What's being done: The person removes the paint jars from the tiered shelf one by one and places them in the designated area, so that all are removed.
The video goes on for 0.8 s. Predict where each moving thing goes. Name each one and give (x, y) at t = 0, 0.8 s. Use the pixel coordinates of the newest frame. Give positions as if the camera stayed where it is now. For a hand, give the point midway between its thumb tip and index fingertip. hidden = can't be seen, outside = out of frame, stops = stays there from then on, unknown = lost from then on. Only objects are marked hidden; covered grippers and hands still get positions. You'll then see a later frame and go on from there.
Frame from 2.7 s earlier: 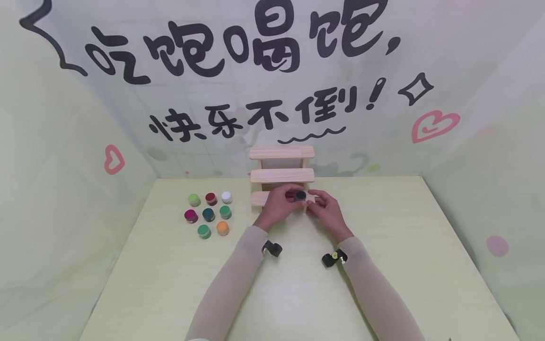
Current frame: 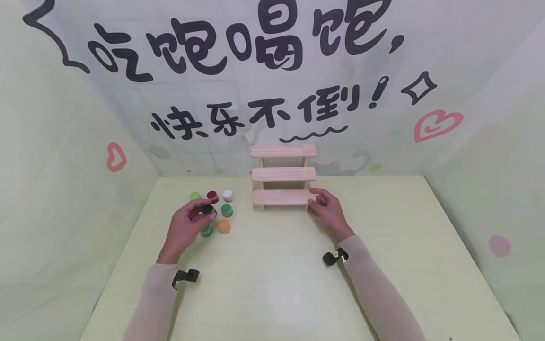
black paint jar: (208, 210) (184, 224)
left hand: (211, 210) (187, 223)

